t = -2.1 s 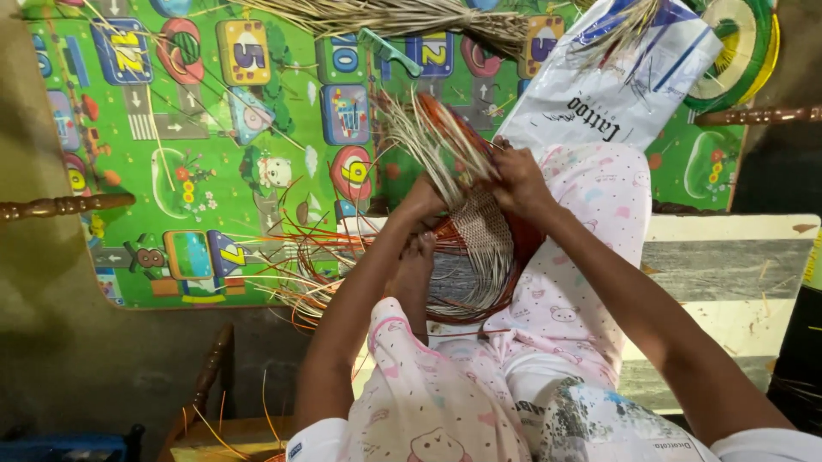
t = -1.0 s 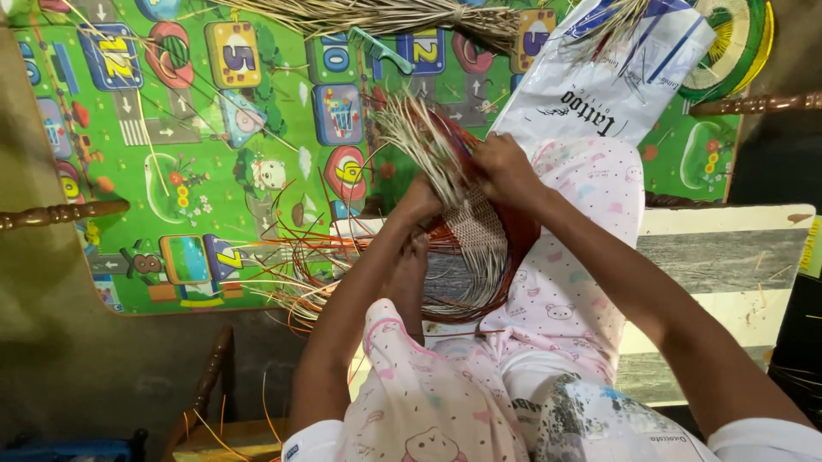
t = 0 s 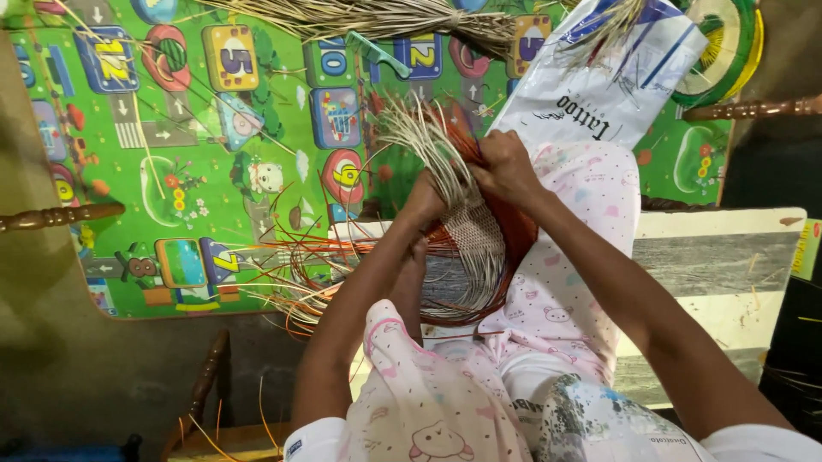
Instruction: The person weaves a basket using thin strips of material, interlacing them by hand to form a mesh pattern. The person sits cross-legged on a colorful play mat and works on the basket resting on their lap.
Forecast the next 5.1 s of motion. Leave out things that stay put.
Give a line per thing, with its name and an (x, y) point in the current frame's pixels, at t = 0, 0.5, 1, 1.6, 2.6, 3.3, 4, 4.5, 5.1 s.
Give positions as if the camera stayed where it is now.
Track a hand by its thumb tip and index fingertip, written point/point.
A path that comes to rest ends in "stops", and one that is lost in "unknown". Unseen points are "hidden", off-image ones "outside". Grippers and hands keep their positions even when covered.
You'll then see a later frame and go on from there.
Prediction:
left hand: (475, 192)/(459, 178) (476, 182)/(460, 170) (473, 177)/(457, 165) (479, 174)/(463, 164) (479, 169)/(463, 162) (481, 166)/(466, 161) (478, 151)/(463, 149) stops
right hand: (469, 173)/(484, 166) (458, 168)/(470, 166) (477, 174)/(477, 164) (460, 166)/(475, 159) (477, 162)/(483, 160) (467, 159)/(480, 154) (487, 178)/(490, 173) (480, 175)/(484, 172) (489, 174)/(495, 170)

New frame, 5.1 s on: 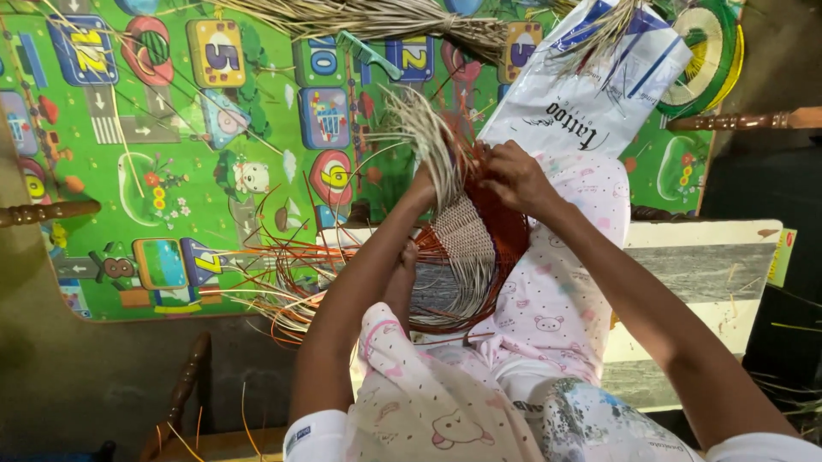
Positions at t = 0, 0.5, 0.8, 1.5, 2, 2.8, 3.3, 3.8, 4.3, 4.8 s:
left hand: (472, 155)/(457, 157) (475, 158)/(461, 161) (473, 151)/(459, 155) (478, 150)/(464, 157) (479, 153)/(466, 163) (484, 130)/(482, 134) (497, 62)/(489, 60) (309, 3)/outside (479, 159)/(469, 160) (473, 169)/(475, 163)
right hand: (480, 180)/(486, 176) (468, 153)/(473, 146) (492, 170)/(492, 169) (480, 156)/(480, 152) (483, 150)/(479, 150) (538, 204)/(534, 177) (651, 226)/(674, 227) (682, 380)/(698, 395) (526, 163)/(521, 163) (645, 90)/(648, 86)

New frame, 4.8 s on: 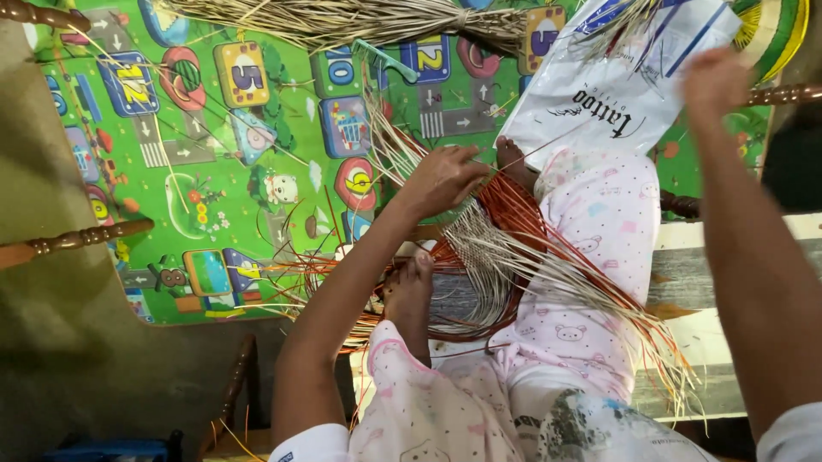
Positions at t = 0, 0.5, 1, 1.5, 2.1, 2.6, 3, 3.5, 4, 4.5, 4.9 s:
partly woven red and beige basket: (483, 241) (486, 242) (485, 242) (482, 242) (483, 241) (479, 244) (480, 249) (479, 251) (485, 262) (481, 262) (479, 263)
left hand: (484, 181)/(486, 175) (489, 178)/(494, 171) (483, 173)/(474, 170) (493, 171)/(467, 173) (478, 165)/(464, 168) (485, 173)/(471, 168) (501, 179)/(499, 161) (424, 250)/(434, 256) (392, 228)/(396, 240) (432, 254)/(430, 250) (429, 283)/(428, 277)
right hand: (679, 78)/(683, 73) (492, 153)/(492, 157) (491, 156)/(499, 172) (508, 105)/(500, 125) (490, 124)/(491, 137) (496, 108)/(493, 118) (522, 48)/(520, 67) (495, 171)/(497, 170) (436, 234)/(432, 230) (437, 237)/(438, 237) (422, 206)/(421, 196)

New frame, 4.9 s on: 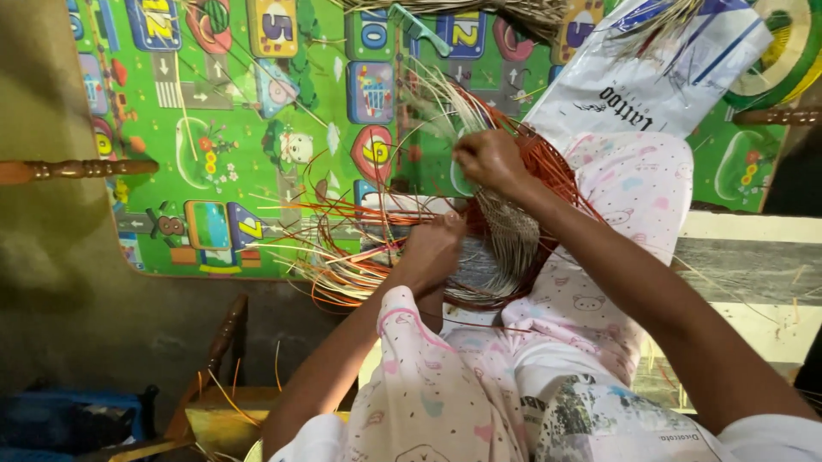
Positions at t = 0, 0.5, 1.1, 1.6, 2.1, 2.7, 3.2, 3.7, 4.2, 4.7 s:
left hand: (459, 235)/(457, 231) (369, 280)/(370, 275) (469, 216)/(469, 207) (466, 112)/(472, 115) (468, 186)/(443, 174) (469, 192)/(467, 190) (467, 200)/(461, 192) (473, 198)/(469, 188) (498, 193)/(481, 182) (488, 198)/(481, 191)
right hand: (456, 163)/(455, 154) (468, 222)/(454, 211) (459, 176)/(465, 178) (537, 137)/(537, 137) (505, 214)/(501, 215) (495, 203)/(498, 184) (483, 206)/(498, 201) (488, 198)/(496, 196) (490, 198)/(491, 194) (499, 184)/(501, 182)

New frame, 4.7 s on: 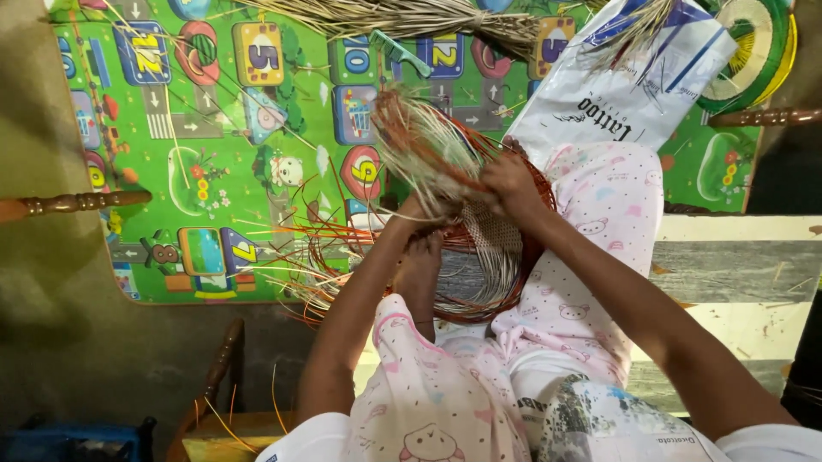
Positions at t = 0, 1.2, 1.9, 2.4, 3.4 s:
left hand: (470, 211)/(464, 205) (474, 188)/(471, 181) (472, 191)/(467, 183) (479, 190)/(474, 183) (485, 189)/(479, 182)
right hand: (478, 197)/(481, 196) (475, 189)/(478, 185) (478, 200)/(484, 193) (491, 184)/(487, 185) (491, 196)/(494, 188)

